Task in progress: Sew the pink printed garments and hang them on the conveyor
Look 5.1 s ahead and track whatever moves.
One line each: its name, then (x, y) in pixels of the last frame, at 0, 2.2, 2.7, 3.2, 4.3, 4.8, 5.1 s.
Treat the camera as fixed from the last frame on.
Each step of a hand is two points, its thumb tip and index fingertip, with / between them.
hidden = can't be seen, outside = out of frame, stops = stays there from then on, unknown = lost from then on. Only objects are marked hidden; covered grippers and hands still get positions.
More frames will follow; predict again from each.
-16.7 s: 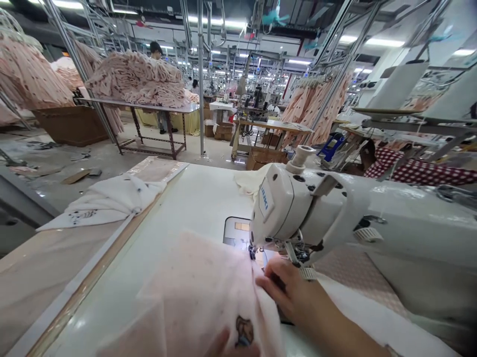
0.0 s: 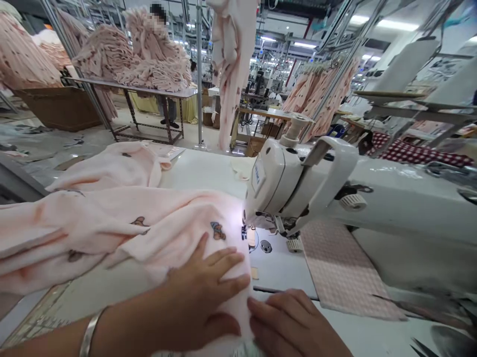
pink printed garment: (142, 226) (15, 245) outside (85, 247) (127, 240) (147, 223) (136, 222)
left hand: (239, 327)/(250, 284) outside (188, 304)/(177, 332) (227, 252)/(227, 250) (243, 285)/(244, 280) (244, 237)/(238, 240) (233, 241)/(238, 229)

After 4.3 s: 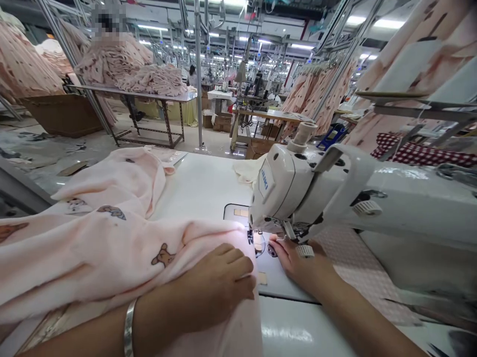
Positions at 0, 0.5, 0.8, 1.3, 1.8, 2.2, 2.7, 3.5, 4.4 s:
pink printed garment: (134, 248) (153, 230) (143, 229) (141, 214) (147, 216) (150, 218) (147, 217) (149, 212) (153, 214)
left hand: (252, 291)/(253, 285) (251, 241)/(244, 244) (239, 246)/(244, 233) (240, 221)/(242, 221) (241, 266)/(243, 273) (240, 284)/(243, 288) (241, 279)/(246, 272) (244, 250)/(248, 233) (252, 257)/(250, 264)
right hand: (283, 246)/(272, 245) (287, 248)/(273, 244) (265, 276)/(255, 258) (272, 266)/(258, 259) (253, 295)/(244, 276) (259, 288)/(254, 288) (262, 291)/(254, 295) (258, 265)/(255, 269) (278, 241)/(270, 253)

